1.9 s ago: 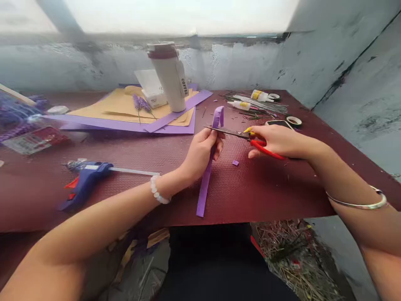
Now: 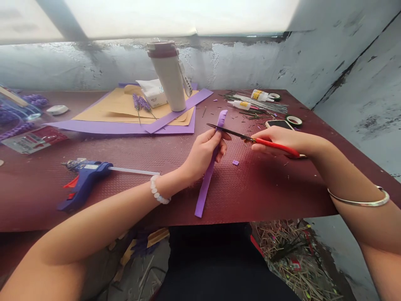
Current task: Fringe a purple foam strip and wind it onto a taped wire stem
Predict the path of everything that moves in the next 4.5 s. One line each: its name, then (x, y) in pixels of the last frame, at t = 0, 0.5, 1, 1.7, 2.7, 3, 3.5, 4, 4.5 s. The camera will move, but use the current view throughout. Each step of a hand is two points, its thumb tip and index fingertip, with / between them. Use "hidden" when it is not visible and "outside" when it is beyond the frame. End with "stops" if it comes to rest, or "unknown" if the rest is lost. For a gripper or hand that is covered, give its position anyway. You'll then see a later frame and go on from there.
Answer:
right hand: (248, 153)/(266, 150) (241, 154)/(251, 142) (251, 146)/(261, 144) (257, 151)/(267, 149) (243, 156)/(256, 146) (243, 155)/(246, 139) (252, 144)/(265, 144) (258, 150)/(268, 148) (256, 152)/(273, 145)

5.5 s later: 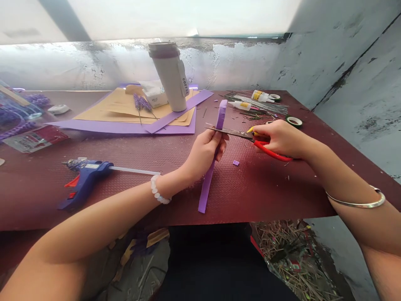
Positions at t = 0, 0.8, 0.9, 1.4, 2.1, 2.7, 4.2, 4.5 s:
right hand: (254, 146)/(264, 143) (255, 151)/(269, 148) (255, 151)/(269, 148) (246, 152)/(263, 148) (249, 145)/(262, 142) (255, 150)/(267, 149) (254, 145)/(267, 141) (255, 149)/(266, 146)

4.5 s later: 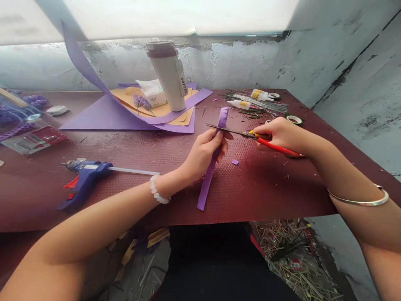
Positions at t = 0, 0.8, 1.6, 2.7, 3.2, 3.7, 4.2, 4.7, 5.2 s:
right hand: (254, 148)/(266, 145) (249, 147)/(264, 147) (243, 148)/(248, 139) (253, 149)/(269, 147) (245, 151)/(263, 143) (245, 154)/(249, 139) (255, 140)/(265, 139) (252, 143)/(266, 141) (256, 148)/(267, 147)

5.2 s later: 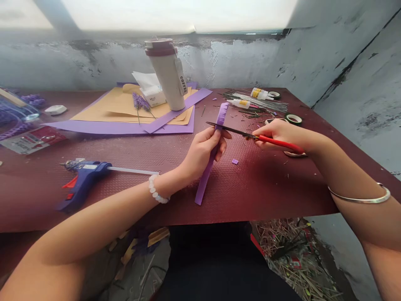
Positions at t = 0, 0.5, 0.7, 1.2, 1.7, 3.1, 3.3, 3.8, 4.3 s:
right hand: (256, 147)/(267, 146) (245, 154)/(260, 149) (243, 154)/(256, 147) (248, 146)/(261, 145) (255, 150)/(264, 148) (242, 157)/(253, 142) (242, 157)/(251, 142) (251, 146)/(260, 146) (255, 148)/(262, 147)

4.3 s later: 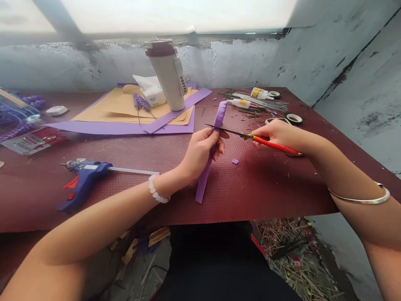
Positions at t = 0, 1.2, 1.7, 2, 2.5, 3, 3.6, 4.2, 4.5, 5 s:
right hand: (255, 147)/(262, 147) (247, 143)/(255, 144) (250, 143)/(264, 142) (250, 142)/(265, 142) (246, 146)/(263, 143) (245, 155)/(241, 138) (250, 145)/(259, 143) (254, 145)/(264, 142) (256, 148)/(263, 147) (254, 146)/(264, 146)

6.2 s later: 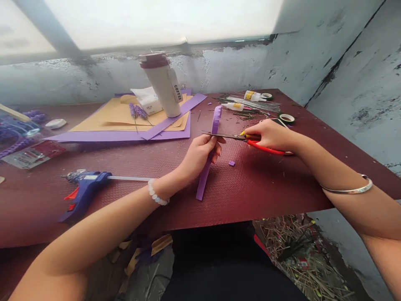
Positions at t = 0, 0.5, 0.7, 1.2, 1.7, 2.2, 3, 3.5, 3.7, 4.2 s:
left hand: (217, 136)/(224, 144) (219, 134)/(226, 144) (219, 135)/(225, 144) (211, 132)/(216, 139) (213, 134)/(219, 142) (218, 134)/(223, 144) (215, 136)/(222, 142) (214, 136)/(221, 143) (216, 137)/(221, 144) (218, 135)/(224, 144)
right hand: (249, 145)/(259, 141) (252, 148)/(259, 145) (252, 148)/(261, 144) (240, 151)/(250, 143) (240, 146)/(244, 141) (250, 148)/(259, 145) (241, 150)/(253, 146) (238, 154)/(244, 142) (241, 148)/(254, 146) (249, 149)/(257, 148)

